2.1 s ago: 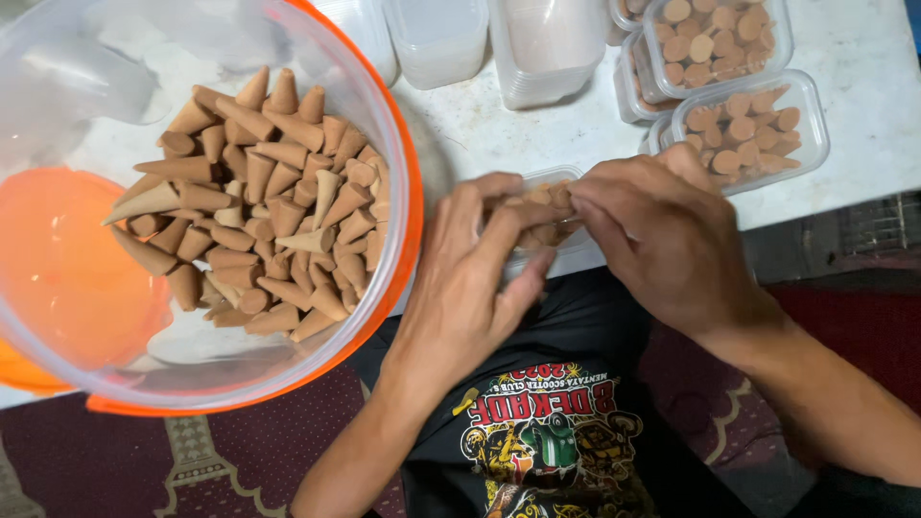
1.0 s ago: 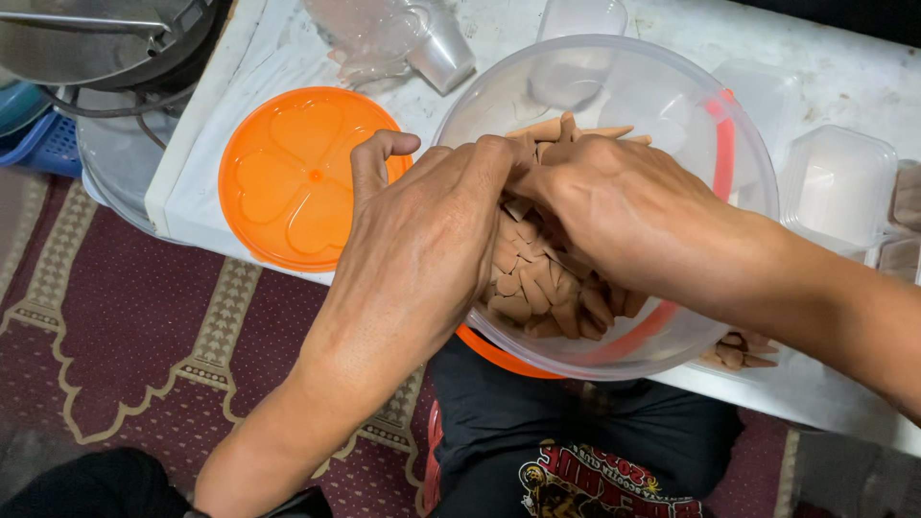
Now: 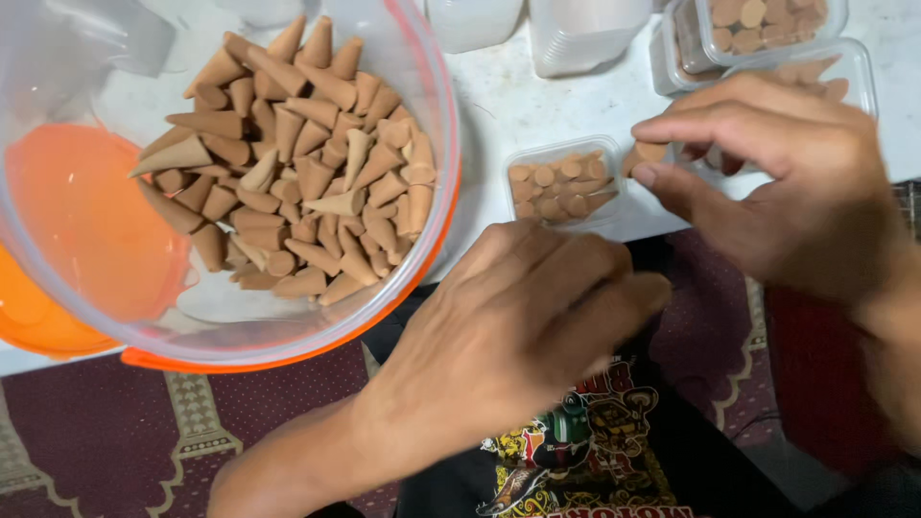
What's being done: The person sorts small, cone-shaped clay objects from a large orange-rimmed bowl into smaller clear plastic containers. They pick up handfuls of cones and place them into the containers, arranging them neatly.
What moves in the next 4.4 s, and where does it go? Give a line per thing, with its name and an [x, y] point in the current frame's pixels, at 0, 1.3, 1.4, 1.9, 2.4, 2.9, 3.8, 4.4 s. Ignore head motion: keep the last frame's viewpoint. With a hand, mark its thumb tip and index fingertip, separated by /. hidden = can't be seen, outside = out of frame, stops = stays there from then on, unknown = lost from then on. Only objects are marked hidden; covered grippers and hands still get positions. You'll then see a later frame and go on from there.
brown clay cone: [645, 154] [589, 181] [590, 180] [591, 183] hidden hidden hidden hidden
left hand: [632, 305]/[648, 295] [565, 188]/[586, 171] [564, 189]/[585, 173] [569, 188]/[590, 168] [570, 186]/[587, 162] [555, 171]/[566, 154] [540, 192]/[547, 173] [535, 188]/[546, 166]
right hand: [632, 165]/[641, 130] [615, 205]/[601, 185] [626, 201]/[598, 195] [624, 196]/[596, 187] [630, 184]/[596, 179] [638, 182]/[604, 167] [614, 186]/[572, 193] [572, 194]/[567, 197]

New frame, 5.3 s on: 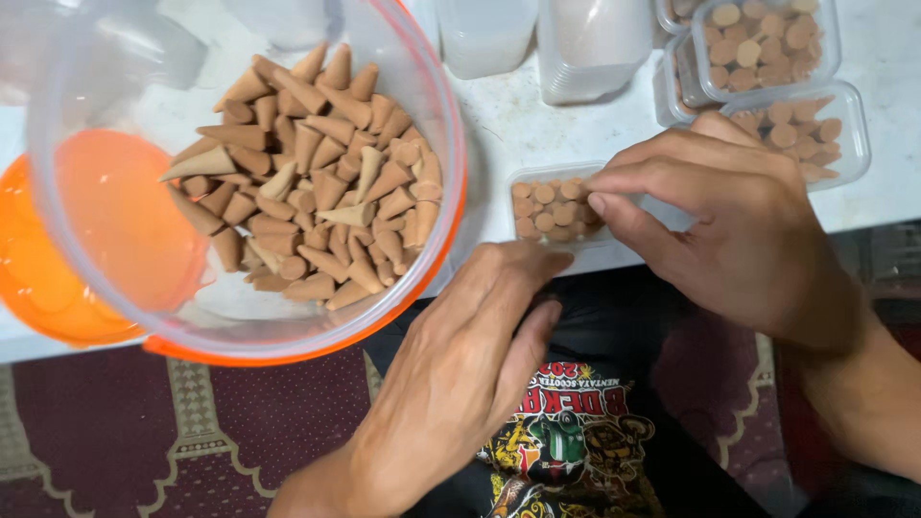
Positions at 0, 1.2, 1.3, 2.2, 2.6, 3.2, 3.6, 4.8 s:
brown clay cone: hidden hidden hidden hidden [626, 197] [611, 210] [601, 216] [593, 222]
left hand: [551, 310]/[567, 265] [156, 195]/[173, 234] [151, 199]/[172, 243] [642, 230]/[683, 186] [544, 216]/[538, 186] [562, 238]/[545, 193] stops
right hand: [595, 197]/[590, 196] [340, 225]/[367, 209] [345, 223]/[366, 214] [653, 224]/[662, 162] [610, 216]/[624, 184] [609, 220]/[625, 212] [596, 226]/[606, 221] [599, 230]/[594, 222]

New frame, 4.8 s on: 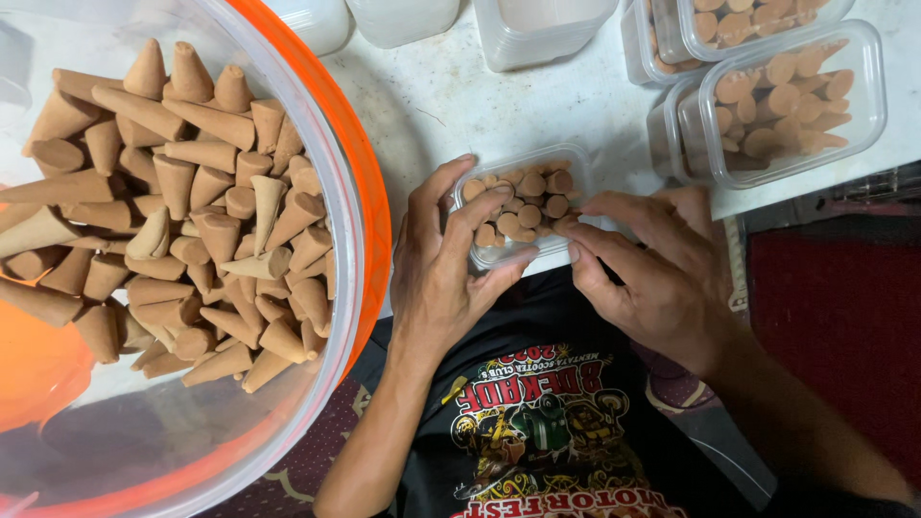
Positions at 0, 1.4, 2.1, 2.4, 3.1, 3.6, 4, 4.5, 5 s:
small clear plastic container of cones: [522, 206] [505, 266] [505, 266] [505, 266] [505, 266] [505, 266] [505, 266] [491, 213] [486, 221]
slender brown clay cone: hidden hidden hidden hidden hidden [557, 277] [522, 248] [500, 246] hidden
left hand: [532, 248]/[502, 196] [541, 377]/[509, 290] outside outside outside outside [503, 283]/[458, 205] [497, 256]/[467, 191] [501, 270]/[466, 223]
right hand: [573, 234]/[566, 228] [569, 241]/[555, 223] [17, 442]/[9, 428] [148, 373]/[158, 394] [174, 384]/[131, 373] [577, 257]/[522, 264] [543, 266]/[544, 239] [524, 258]/[508, 241] [493, 272]/[471, 264]

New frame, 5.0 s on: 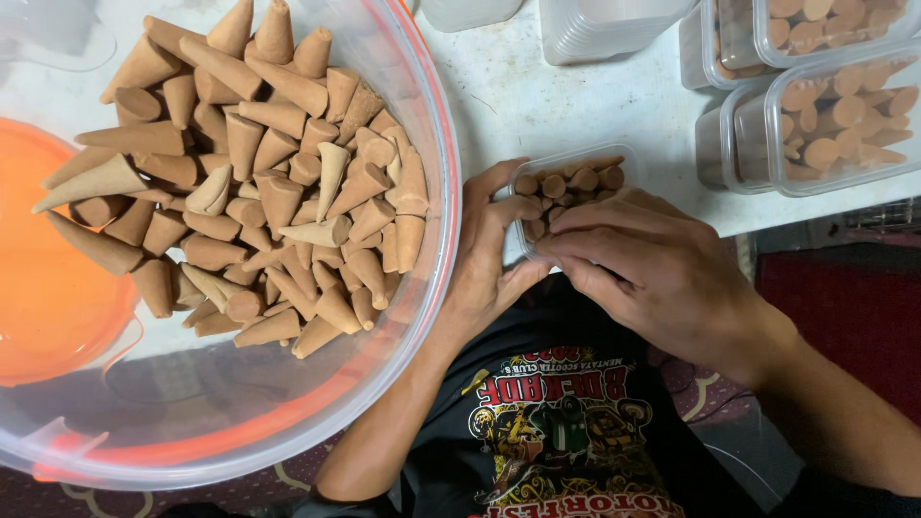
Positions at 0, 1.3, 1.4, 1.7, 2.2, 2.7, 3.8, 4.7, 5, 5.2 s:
small clear plastic container of cones: [570, 200] [570, 208] [568, 205] [572, 207] [577, 209] [579, 206] [583, 209] [591, 209] stops
slender brown clay cone: hidden hidden hidden [561, 239] [593, 226] [568, 225] hidden hidden hidden hidden
left hand: [562, 256]/[532, 206] [555, 254]/[534, 204] [549, 246]/[531, 202] [555, 252]/[535, 200] [573, 283]/[566, 229] [561, 268]/[554, 224] [575, 258]/[567, 232] [573, 257]/[566, 205] [573, 243]/[574, 195] [575, 246]/[575, 189]
right hand: [556, 256]/[537, 246] [551, 254]/[531, 238] [536, 251]/[530, 235] [570, 244]/[558, 217] [608, 231]/[602, 213] [598, 238]/[587, 215] [617, 250]/[595, 235] [631, 240]/[588, 205] [638, 242]/[593, 217] [665, 216]/[636, 192]

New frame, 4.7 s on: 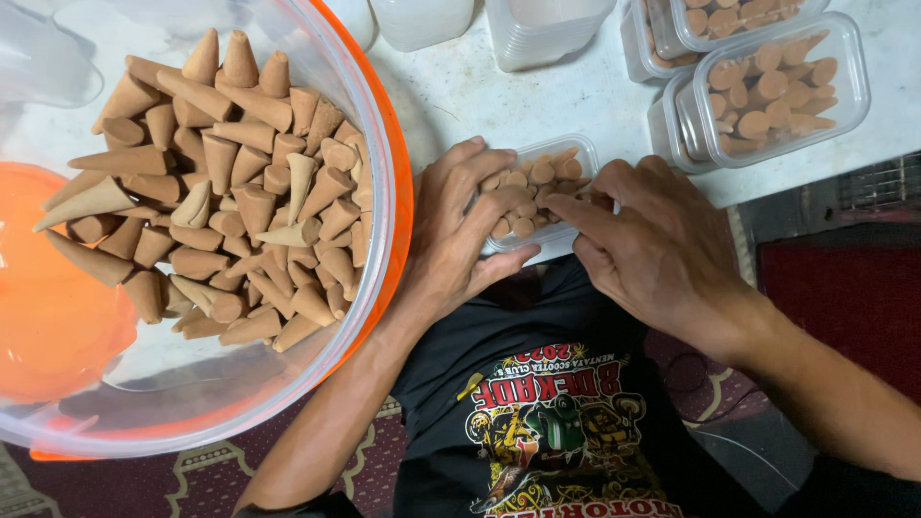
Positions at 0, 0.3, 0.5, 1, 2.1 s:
small clear plastic container of cones: [535, 194] [536, 194] [538, 193] [534, 191] [521, 182]
left hand: [539, 248]/[522, 197] [539, 235]/[530, 189] [540, 238]/[529, 182] [535, 235]/[523, 154] [532, 224]/[532, 174]
right hand: [590, 227]/[545, 197] [597, 228]/[551, 208] [617, 200]/[587, 180] [599, 207]/[553, 186] [572, 190]/[550, 145]

